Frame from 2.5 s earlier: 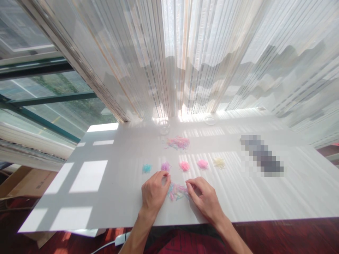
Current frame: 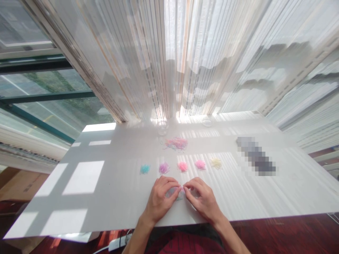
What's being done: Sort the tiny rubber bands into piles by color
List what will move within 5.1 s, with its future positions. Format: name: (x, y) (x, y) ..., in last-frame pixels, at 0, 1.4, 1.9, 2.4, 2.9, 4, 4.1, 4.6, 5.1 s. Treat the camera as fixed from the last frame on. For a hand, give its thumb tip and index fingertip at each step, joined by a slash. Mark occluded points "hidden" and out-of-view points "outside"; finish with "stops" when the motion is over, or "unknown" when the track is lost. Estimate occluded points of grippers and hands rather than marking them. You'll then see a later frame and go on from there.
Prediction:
yellow rubber band: (182, 187) (222, 163) hidden hidden hidden hidden hidden hidden hidden
pink rubber band: hidden hidden hidden hidden (180, 188) (182, 186) (189, 180) (204, 166) (203, 165)
right hand: (186, 187)/(185, 190) (224, 162)/(223, 158) (213, 164)/(209, 163) (219, 165)/(215, 161) (182, 190)/(181, 191) (186, 186)/(185, 188) (192, 181)/(191, 182) (206, 168)/(205, 169) (205, 165)/(205, 166)

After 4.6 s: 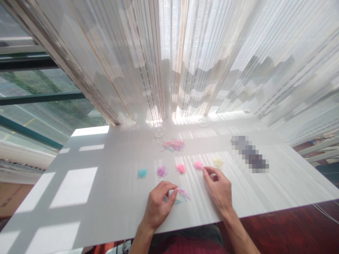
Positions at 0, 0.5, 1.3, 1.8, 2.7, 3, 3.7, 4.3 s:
purple rubber band: hidden hidden hidden hidden (179, 190) (174, 189) (160, 170) hidden
left hand: (175, 191)/(178, 190) (176, 191)/(178, 191) (173, 198)/(175, 190) (177, 197)/(179, 193) (176, 193)/(178, 192) (171, 190)/(172, 189) (159, 171)/(158, 172) (165, 177)/(166, 165)
right hand: (204, 169)/(203, 170) (203, 166)/(203, 167) (188, 198)/(186, 194) (188, 192)/(187, 195) stops

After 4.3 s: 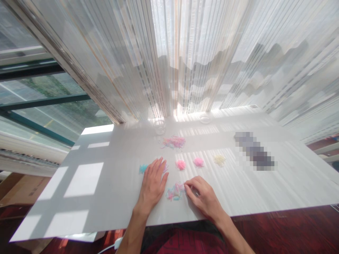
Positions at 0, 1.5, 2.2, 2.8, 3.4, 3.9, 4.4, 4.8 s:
left hand: (165, 173)/(167, 161) (166, 167)/(169, 166) (170, 185)/(173, 178) (179, 190)/(181, 187) (177, 188)/(180, 188) stops

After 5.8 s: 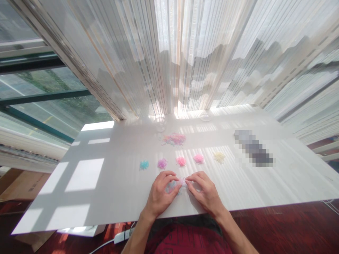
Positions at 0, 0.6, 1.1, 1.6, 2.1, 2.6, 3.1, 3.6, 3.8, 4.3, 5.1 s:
pink rubber band: (185, 180) (204, 160) (204, 158) hidden hidden hidden hidden hidden hidden hidden hidden
left hand: (178, 184)/(178, 181) (178, 183)/(179, 180) (178, 184)/(179, 182) (178, 184)/(180, 182) (177, 184)/(180, 181) (170, 190)/(175, 181) (172, 190)/(177, 185) (175, 189)/(179, 183) (177, 187)/(179, 184) stops
right hand: (188, 181)/(186, 181) (204, 160)/(204, 162) (206, 158)/(205, 159) (208, 160)/(202, 154) (207, 162)/(201, 154) (186, 188)/(182, 180) (183, 183)/(179, 182) (186, 184)/(181, 183) stops

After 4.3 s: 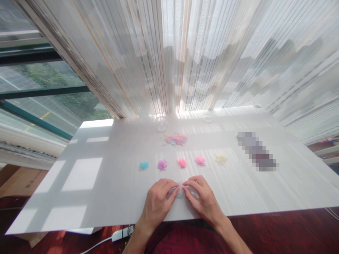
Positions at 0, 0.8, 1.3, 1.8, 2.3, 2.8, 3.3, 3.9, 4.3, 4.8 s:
purple rubber band: hidden (180, 186) (181, 186) (181, 186) (180, 186) (182, 186) (182, 187) (182, 186) (167, 176) (159, 170)
left hand: (177, 188)/(179, 188) (177, 188)/(179, 188) (177, 188)/(179, 188) (177, 188)/(179, 188) (177, 188)/(179, 188) (179, 189)/(181, 187) (178, 189)/(179, 190) (179, 190)/(180, 191) (165, 178)/(167, 179) (154, 173)/(156, 173)

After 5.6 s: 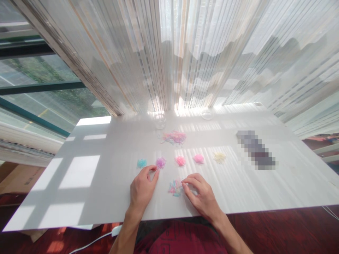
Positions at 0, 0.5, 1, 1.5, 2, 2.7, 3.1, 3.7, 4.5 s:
teal rubber band: hidden hidden hidden hidden hidden (179, 186) (177, 186) (169, 180) (137, 166)
left hand: (155, 172)/(156, 169) (155, 171)/(156, 170) (171, 188)/(174, 183) (171, 186)/(173, 188) (174, 189)/(177, 189) (174, 189)/(178, 189) (173, 189)/(176, 187) (164, 182)/(166, 181) (135, 169)/(134, 167)
right hand: (185, 183)/(182, 184) (186, 183)/(182, 184) (190, 183)/(183, 181) (185, 185)/(182, 183) (182, 189)/(179, 184) (185, 187)/(181, 186) stops

